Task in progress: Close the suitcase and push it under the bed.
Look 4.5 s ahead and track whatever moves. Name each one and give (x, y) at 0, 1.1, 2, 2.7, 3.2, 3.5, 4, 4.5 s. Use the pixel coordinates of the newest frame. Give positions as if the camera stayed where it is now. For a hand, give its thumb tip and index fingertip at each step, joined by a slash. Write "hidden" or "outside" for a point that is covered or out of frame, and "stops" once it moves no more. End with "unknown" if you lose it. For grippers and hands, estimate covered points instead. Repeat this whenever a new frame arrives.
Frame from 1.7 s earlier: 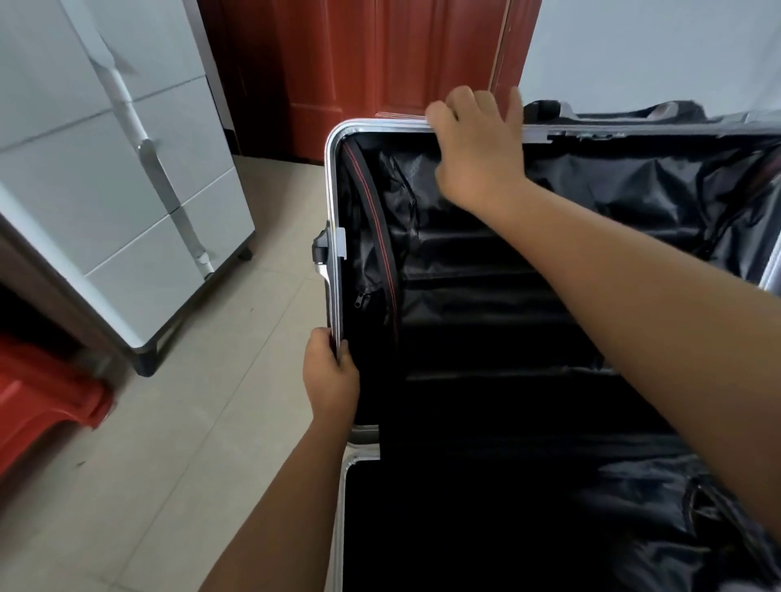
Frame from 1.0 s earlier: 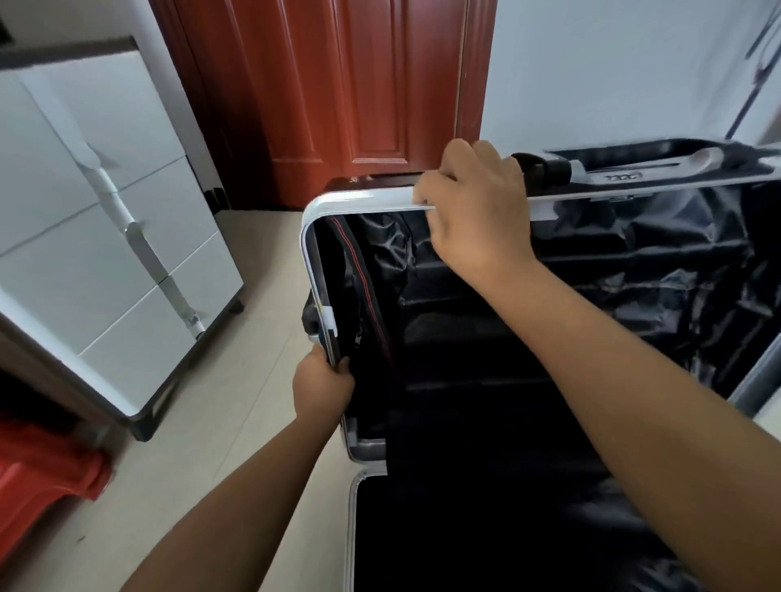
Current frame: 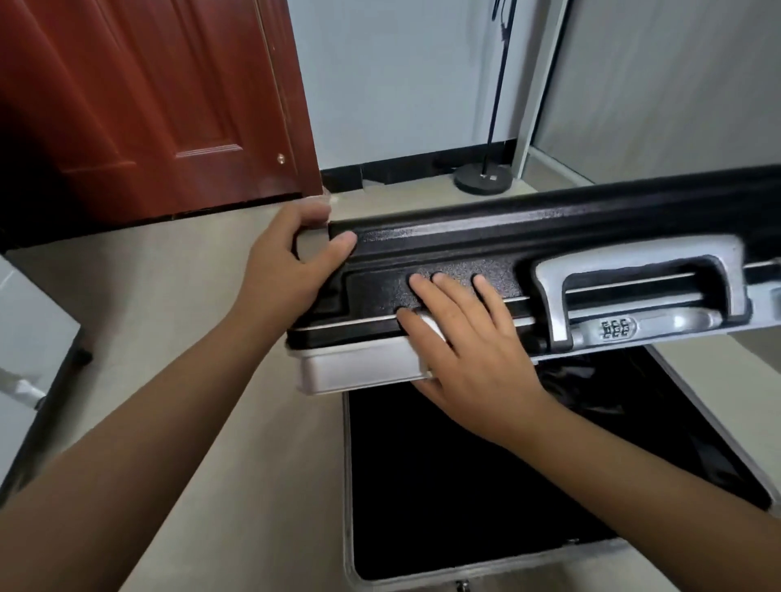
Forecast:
black hard-shell suitcase: (549, 348) (593, 370) (572, 354) (572, 362) (560, 356) (576, 360) (573, 360) (569, 359)
left hand: (348, 229)/(337, 206) (406, 461)/(370, 468) (384, 438)/(369, 431) (550, 434)/(539, 398) (541, 441)/(533, 396) (493, 437)/(485, 396) (491, 479)/(501, 442) (529, 437)/(518, 400)
right hand: (407, 359)/(407, 307) (568, 547)/(578, 542) (607, 498)/(620, 495) (602, 487)/(616, 486) (599, 494)/(598, 494) (614, 474)/(627, 487) (606, 503)/(617, 508) (683, 491)/(670, 496)

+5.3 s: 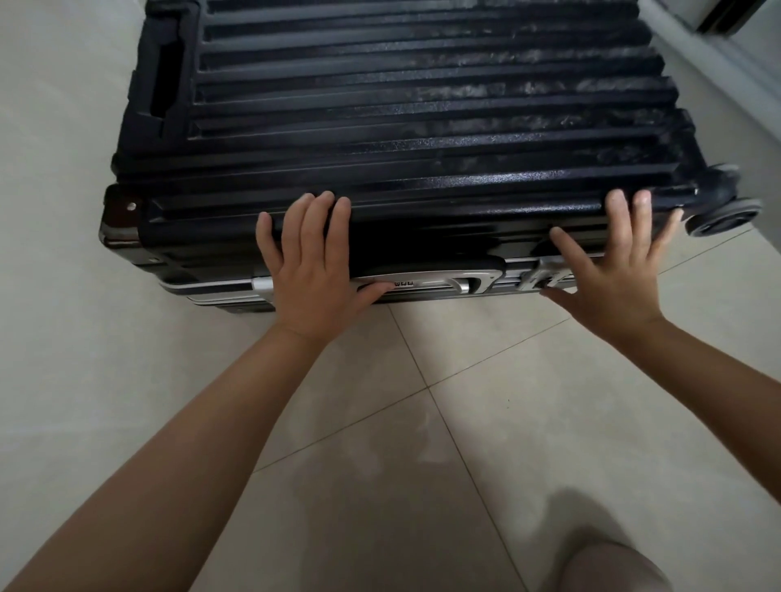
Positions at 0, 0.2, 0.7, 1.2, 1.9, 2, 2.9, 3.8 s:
black hard-shell suitcase: (409, 140) (407, 142) (407, 137) (414, 130) (380, 126) (379, 130) (372, 136) (307, 228)
left hand: (389, 269)/(334, 198) (388, 269)/(335, 200) (381, 267)/(335, 197) (256, 290)/(223, 210) (286, 276)/(236, 225) (284, 273)/(236, 225) (97, 232)/(114, 226) (155, 270)/(184, 272)
right hand: (547, 279)/(557, 210) (545, 275)/(562, 227) (548, 244)/(580, 235) (374, 267)/(361, 216) (339, 255)/(324, 193) (338, 255)/(324, 195) (245, 210)/(255, 200) (180, 241)/(188, 215)

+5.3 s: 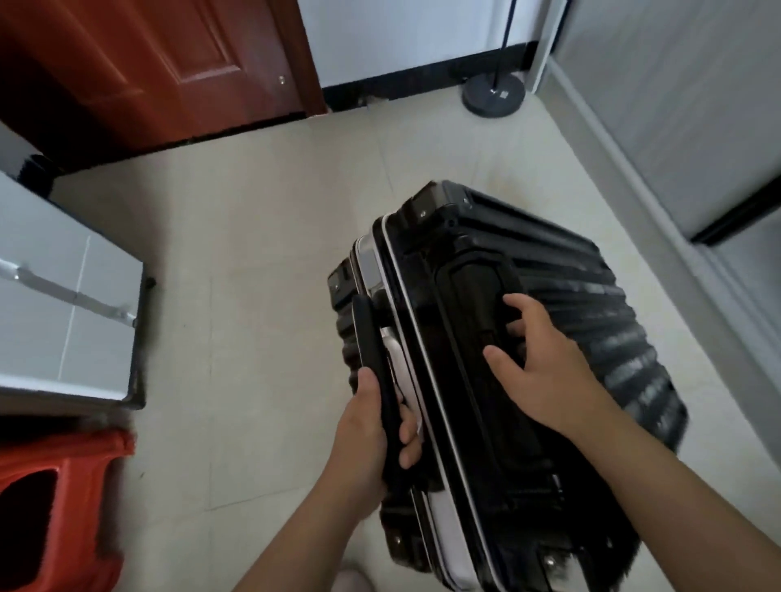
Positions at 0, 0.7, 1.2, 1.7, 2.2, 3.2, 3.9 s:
black hard-shell suitcase: (500, 385) outside outside hidden hidden hidden hidden
left hand: (368, 360)/(415, 430) outside outside unknown
right hand: (479, 339)/(497, 280) outside outside unknown

